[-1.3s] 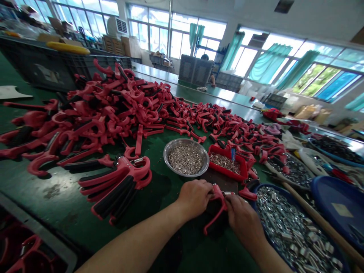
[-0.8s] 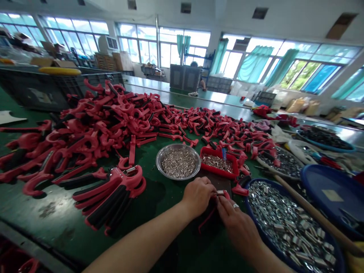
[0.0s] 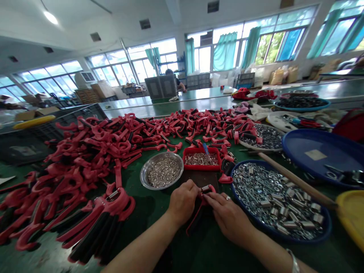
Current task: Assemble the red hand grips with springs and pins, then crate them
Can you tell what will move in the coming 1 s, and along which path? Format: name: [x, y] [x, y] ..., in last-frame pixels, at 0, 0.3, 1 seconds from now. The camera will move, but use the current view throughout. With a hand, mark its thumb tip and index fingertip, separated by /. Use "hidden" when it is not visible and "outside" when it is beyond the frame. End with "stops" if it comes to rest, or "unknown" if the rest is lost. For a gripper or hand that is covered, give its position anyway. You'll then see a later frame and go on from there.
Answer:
left hand: [198, 191]/[198, 192] [197, 194]/[199, 193] [197, 200]/[203, 193]
right hand: [216, 208]/[203, 195] [219, 210]/[204, 195] [296, 183]/[296, 180]

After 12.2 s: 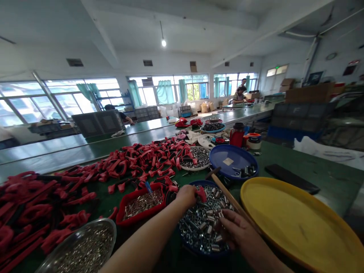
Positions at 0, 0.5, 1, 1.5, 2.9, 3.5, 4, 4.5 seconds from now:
red grip handle with black padding and socket: [198, 194] [190, 195] [173, 225] [162, 237] outside outside outside [163, 256]
steel coil spring: [221, 215] [222, 223] [191, 227] [181, 238] [182, 264] hidden hidden [162, 237]
left hand: [197, 197]/[198, 195] [193, 198]/[193, 199] [185, 217]/[185, 227] [174, 228]/[175, 234] outside [163, 243]/[169, 267] [168, 239]/[177, 256] [167, 231]/[170, 246]
right hand: [220, 216]/[217, 215] [222, 224]/[217, 218] [194, 231]/[193, 224] [183, 241]/[183, 235] [180, 253]/[178, 256] [190, 208]/[190, 212] [176, 246]/[172, 235] [204, 187]/[206, 187]

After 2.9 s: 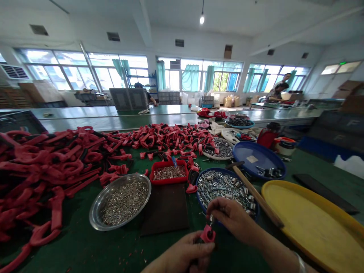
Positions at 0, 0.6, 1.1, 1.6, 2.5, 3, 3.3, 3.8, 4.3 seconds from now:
red grip handle with black padding and socket: [205, 241] [189, 229] [195, 225] [190, 212] [185, 224] [172, 230] [162, 228] [166, 222] [169, 221]
steel coil spring: [212, 220] hidden hidden [190, 199] [187, 201] [172, 201] [161, 200] stops
steel adjusting bolt with black knob: hidden hidden hidden hidden [196, 208] [177, 211] [167, 216] [178, 212] [177, 218]
left hand: [210, 240]/[212, 244] [190, 204]/[197, 220] [194, 202]/[202, 216] [194, 197]/[195, 208] [184, 202]/[193, 211] [170, 211]/[181, 215] [163, 218]/[174, 218] [171, 213]/[177, 213] [181, 223]/[176, 217]
right hand: [210, 212]/[207, 214] [212, 187]/[211, 190] [203, 208]/[199, 200] [231, 173]/[231, 174] [205, 213]/[197, 212] [188, 214]/[180, 218] [184, 232]/[168, 221] [179, 213]/[183, 218] unknown

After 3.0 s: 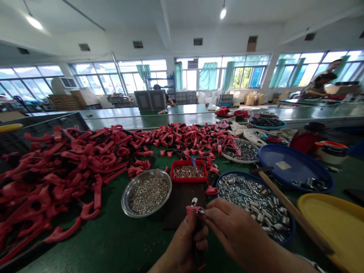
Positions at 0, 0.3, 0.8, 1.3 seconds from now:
red grip handle with black padding and socket: [195, 230] [185, 226] [189, 221] [191, 220]
steel coil spring: [195, 202] [184, 199] stops
steel adjusting bolt with black knob: [201, 212] [190, 216] [200, 213] [199, 220]
left hand: [193, 211]/[203, 217] [186, 217]/[197, 219] [194, 213]/[198, 214] [203, 225]/[197, 218]
right hand: [213, 217]/[204, 219] [211, 235]/[193, 221] [202, 214]/[204, 220] unknown

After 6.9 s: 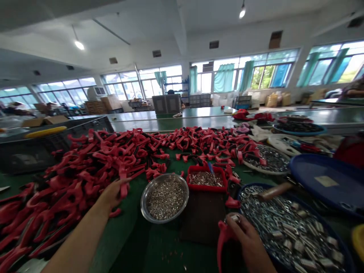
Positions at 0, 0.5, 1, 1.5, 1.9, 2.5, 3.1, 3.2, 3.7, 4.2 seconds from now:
red grip handle with black padding and socket: [224, 239] [220, 258] [224, 264] outside outside outside [219, 249] [218, 243] [215, 232] [205, 232]
red hooked grip handle: [122, 190] [204, 232] [211, 246] [216, 267] [215, 267] [219, 264] [213, 227] [214, 222] [215, 211] [205, 214]
steel coil spring: [234, 218] [236, 234] [236, 245] [234, 264] [232, 255] [232, 261] [223, 227] [222, 220] [221, 218] [220, 221]
left hand: [131, 180]/[132, 180] [208, 223]/[214, 221] [218, 247]/[222, 237] outside/[232, 266] outside/[235, 257] [221, 250]/[229, 258] [237, 248]/[213, 212] [241, 271]/[211, 207] [229, 255]/[217, 204] [200, 181]/[201, 178]
right hand: [230, 220]/[228, 221] [229, 236]/[230, 239] [234, 256]/[232, 254] outside/[234, 272] [235, 270]/[231, 272] outside/[232, 257] [225, 226]/[215, 224] [224, 224]/[215, 218] [206, 180]/[207, 178] [208, 177]/[209, 174]

